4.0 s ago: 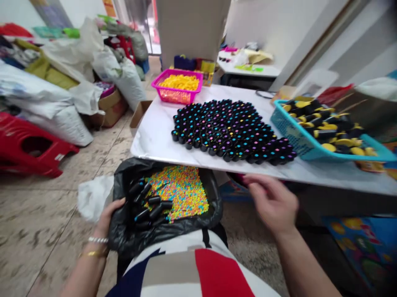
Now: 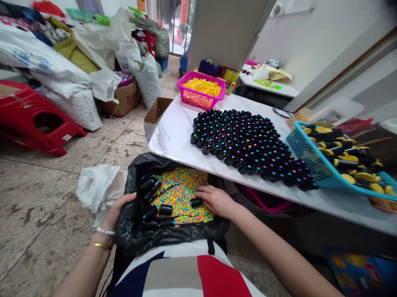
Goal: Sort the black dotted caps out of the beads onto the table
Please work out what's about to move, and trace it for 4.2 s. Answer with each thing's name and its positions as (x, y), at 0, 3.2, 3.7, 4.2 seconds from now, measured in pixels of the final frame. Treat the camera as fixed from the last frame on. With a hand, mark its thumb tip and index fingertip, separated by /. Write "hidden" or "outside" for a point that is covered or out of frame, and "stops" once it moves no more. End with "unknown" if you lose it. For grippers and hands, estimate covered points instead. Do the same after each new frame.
black dotted cap: (196, 201) (373, 198) (369, 190) hidden
right hand: (204, 199)/(195, 195) (367, 189)/(360, 187) (356, 178)/(359, 184) (298, 208)/(291, 202)

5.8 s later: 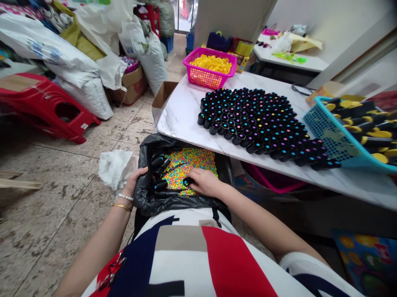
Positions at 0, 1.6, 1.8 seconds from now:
black dotted cap: (187, 181) (196, 184) (199, 182)
right hand: (192, 184)/(186, 178) (200, 185)/(193, 182) (202, 183)/(195, 180)

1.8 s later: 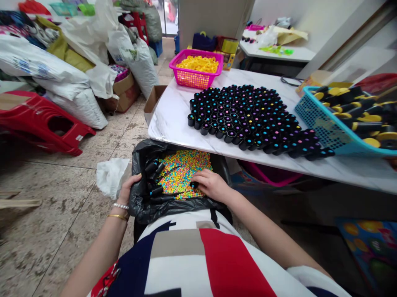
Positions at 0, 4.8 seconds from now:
right hand: (198, 184)/(191, 182) (174, 171)/(169, 169)

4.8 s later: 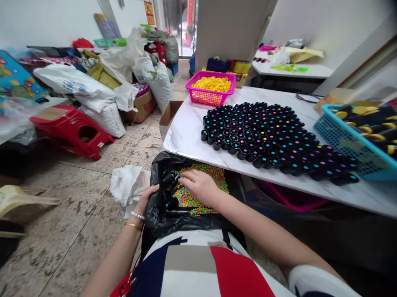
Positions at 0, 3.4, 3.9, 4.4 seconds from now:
right hand: (185, 183)/(180, 181) (200, 191)/(191, 188) (203, 198)/(201, 188) (208, 196)/(198, 192)

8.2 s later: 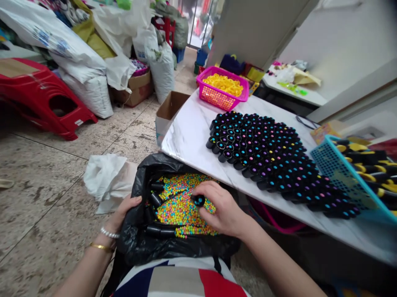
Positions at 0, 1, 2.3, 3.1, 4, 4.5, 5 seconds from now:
black-lined bead tray: (177, 210) (175, 205) (179, 205) (179, 205) (180, 208) (178, 203) (178, 202)
black dotted cap: (198, 200) (208, 153) stops
black dotted cap: (156, 200) (154, 201) (192, 203) (200, 200) (225, 170) hidden hidden
right hand: (205, 205)/(192, 194) (164, 210)/(152, 205) (196, 207)/(189, 199) (203, 206)/(199, 197) (216, 165)/(220, 167) (186, 209)/(179, 203) (174, 225)/(161, 216)

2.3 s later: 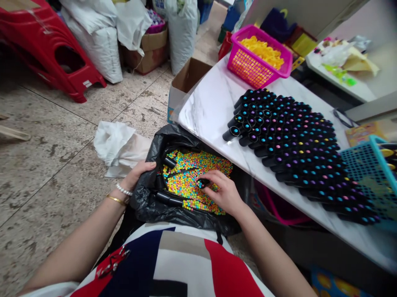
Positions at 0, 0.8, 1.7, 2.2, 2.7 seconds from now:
black dotted cap: (202, 182) (213, 181) (247, 154) hidden hidden
right hand: (206, 187)/(200, 178) (216, 186)/(212, 177) (238, 147)/(241, 150) (198, 186)/(192, 180) (183, 199)/(171, 189)

